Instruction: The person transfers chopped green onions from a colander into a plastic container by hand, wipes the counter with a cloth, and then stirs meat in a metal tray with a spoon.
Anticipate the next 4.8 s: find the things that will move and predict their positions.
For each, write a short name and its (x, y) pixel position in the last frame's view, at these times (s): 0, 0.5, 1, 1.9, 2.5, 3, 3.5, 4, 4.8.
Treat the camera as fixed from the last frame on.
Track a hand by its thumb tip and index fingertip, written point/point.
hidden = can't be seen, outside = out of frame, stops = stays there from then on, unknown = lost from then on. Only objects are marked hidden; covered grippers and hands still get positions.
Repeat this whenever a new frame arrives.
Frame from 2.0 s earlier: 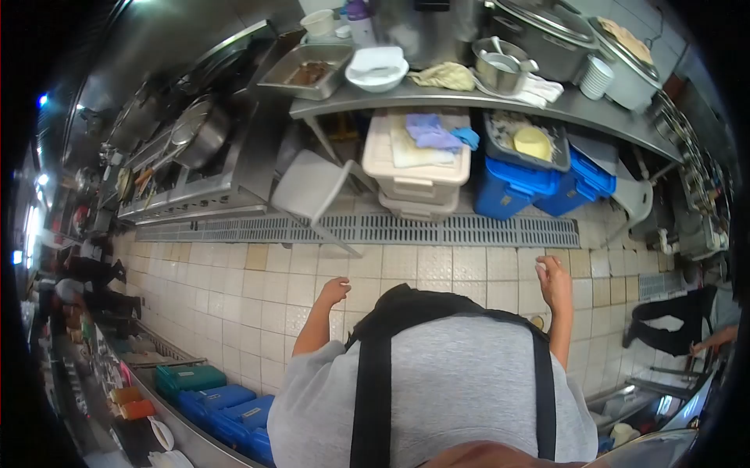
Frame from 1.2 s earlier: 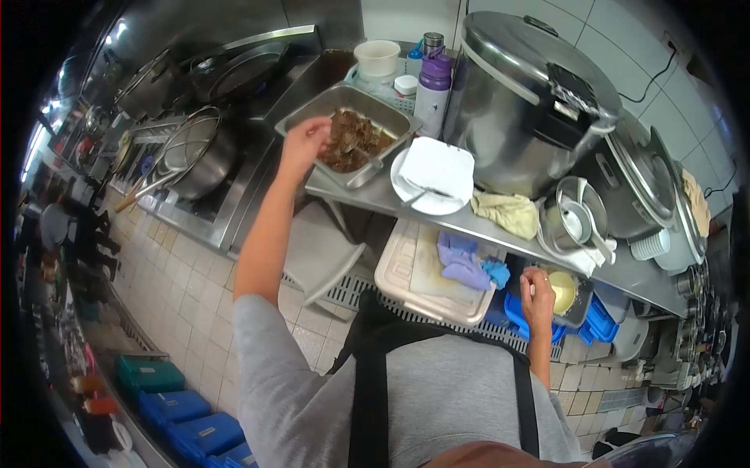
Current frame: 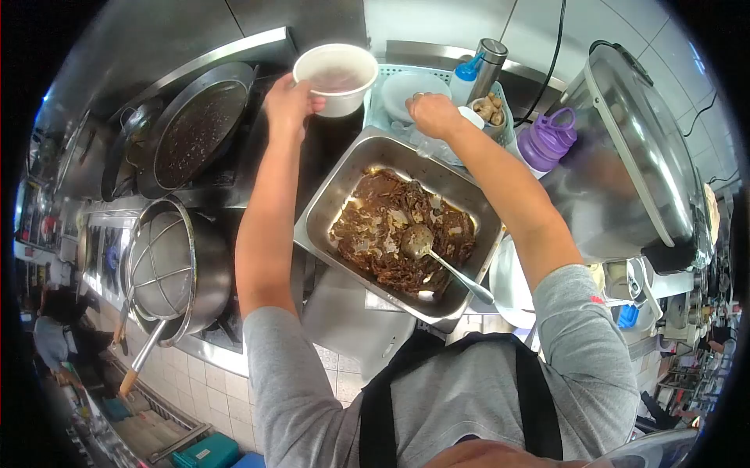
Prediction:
white paper bowl: (335, 78) (328, 96) (339, 91) (426, 88) stops
clear round plastic lid: (412, 92) (413, 93) (409, 65) (616, 451) outside outside outside outside outside
left hand: (309, 85)/(302, 76) (302, 101)/(297, 94) (315, 97)/(311, 92) (579, 368)/(584, 351) outside outside outside outside outside
right hand: (419, 114)/(417, 111) (410, 116)/(409, 112) (419, 68)/(419, 60) (604, 466)/(609, 465) outside outside outside outside outside

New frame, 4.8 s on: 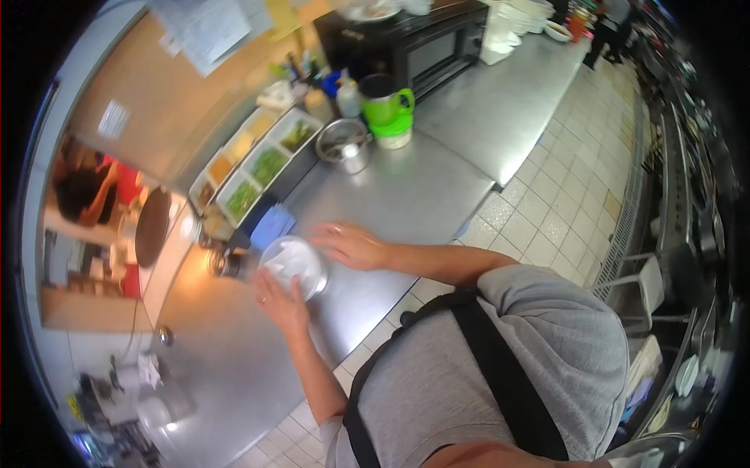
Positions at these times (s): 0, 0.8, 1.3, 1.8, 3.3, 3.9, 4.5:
metal tray of meat: (701, 336) (701, 336) (701, 336) (701, 336) (701, 314) (689, 319) (629, 348)
metal serving spoon: hidden hidden hidden hidden (698, 326) (671, 323) (608, 371)
left hand: (298, 279)/(265, 270) (578, 167)/(577, 160) (621, 150)/(621, 150) (634, 184)/(633, 184) (703, 297)/(700, 301) (691, 295)/(690, 301) (645, 327)/(637, 349)
right hand: (331, 250)/(317, 240) (605, 192)/(602, 188) (634, 224)/(633, 222) (688, 308)/(685, 313) (706, 320)/(706, 322) (680, 312)/(683, 320) (625, 348)/(620, 361)

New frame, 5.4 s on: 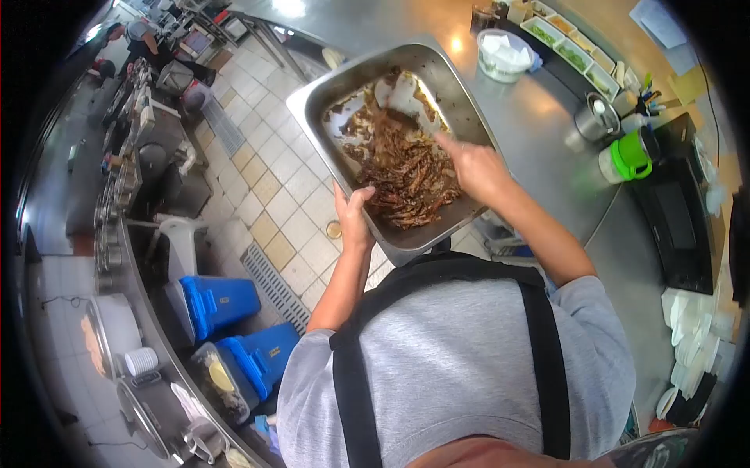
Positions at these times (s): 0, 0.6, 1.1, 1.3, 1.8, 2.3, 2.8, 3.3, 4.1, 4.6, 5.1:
metal tray of meat: (398, 150) (423, 41) (408, 30) (411, 29) (418, 29) (419, 30) (427, 31) stops
metal serving spoon: (422, 131) (419, 49) (411, 31) (412, 14) (458, 16) (462, 23) (440, 10) (443, 26) (461, 39) (467, 34) (479, 45)
left hand: (367, 197)/(351, 169) (392, 74)/(385, 58) (383, 60)/(381, 46) (385, 59)/(381, 43) (389, 61)/(380, 44) (389, 62)/(384, 46) (394, 61)/(391, 44) (394, 64)/(393, 47) (393, 61)/(393, 46) (393, 60)/(394, 45) (394, 59)/(390, 40)
right hand: (465, 157)/(442, 131) (457, 65)/(436, 43) (436, 49)/(423, 33) (443, 32)/(429, 17) (484, 38)/(471, 21) (487, 42)/(476, 32) (469, 30)/(456, 18) (473, 41)/(458, 33) (502, 51)/(484, 43) (492, 56)/(476, 47) (500, 38)/(499, 42)

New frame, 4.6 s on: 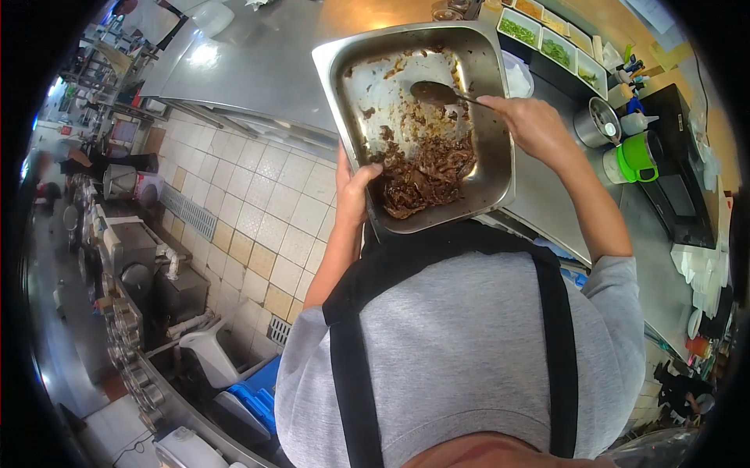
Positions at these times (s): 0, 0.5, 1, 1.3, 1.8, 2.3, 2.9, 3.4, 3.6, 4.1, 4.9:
metal tray of meat: (416, 126) (415, 124) (402, 125) (408, 128) (415, 128) (413, 125) (406, 135) (407, 137) (408, 136) (414, 128) (391, 79)
metal serving spoon: (459, 98) (483, 117) (452, 174) (471, 120) (456, 87) (453, 143) (472, 127) (462, 164) (452, 135) (460, 126) (461, 99)
left hand: (375, 169)/(362, 134) (378, 171)/(354, 129) (369, 171)/(358, 148) (369, 173)/(358, 149) (372, 166)/(361, 138) (373, 169)/(358, 134) (361, 170)/(358, 154) (360, 167)/(359, 157) (360, 161)/(360, 151) (359, 143)/(347, 117) (342, 95)/(335, 76)
right hand: (500, 129)/(474, 117) (511, 105)/(507, 108) (491, 174)/(477, 172) (499, 133)/(483, 125) (485, 91)/(474, 82) (475, 146)/(481, 148) (493, 128)/(485, 130) (487, 143)/(482, 142) (480, 122)/(471, 122) (476, 115)/(474, 116) (474, 106)/(472, 103)

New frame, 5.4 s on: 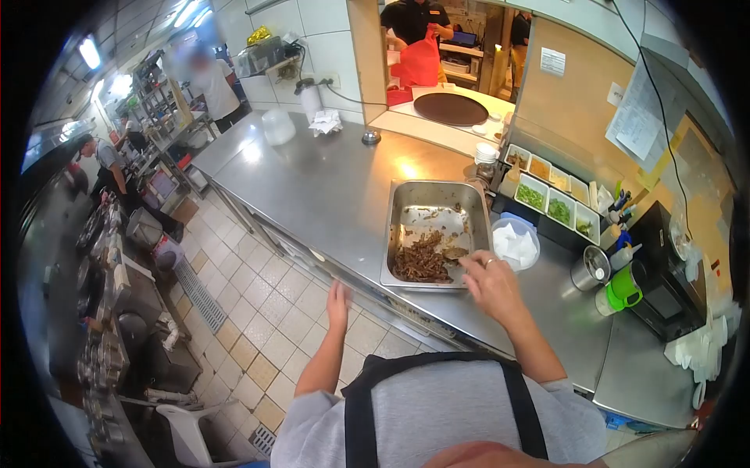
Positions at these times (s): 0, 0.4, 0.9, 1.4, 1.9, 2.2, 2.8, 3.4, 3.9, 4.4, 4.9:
left hand: (341, 289)/(340, 283) (326, 378)/(327, 381) (261, 322)/(265, 321) (279, 223)/(280, 210) (238, 252)/(233, 251) (216, 304)/(217, 306) (202, 266)/(203, 269) (206, 229)/(208, 226) (241, 199)/(242, 188) (214, 281)/(213, 284) (194, 226)/(195, 227)
right hand: (467, 281)/(467, 267) (357, 317)/(348, 314) (303, 239)/(302, 229) (325, 184)/(329, 173) (334, 173)/(336, 163) (331, 173)/(335, 163) (269, 170)/(272, 162) (264, 169)/(270, 161) (268, 178)/(270, 171) (236, 178)/(236, 172) (242, 141)/(246, 134)

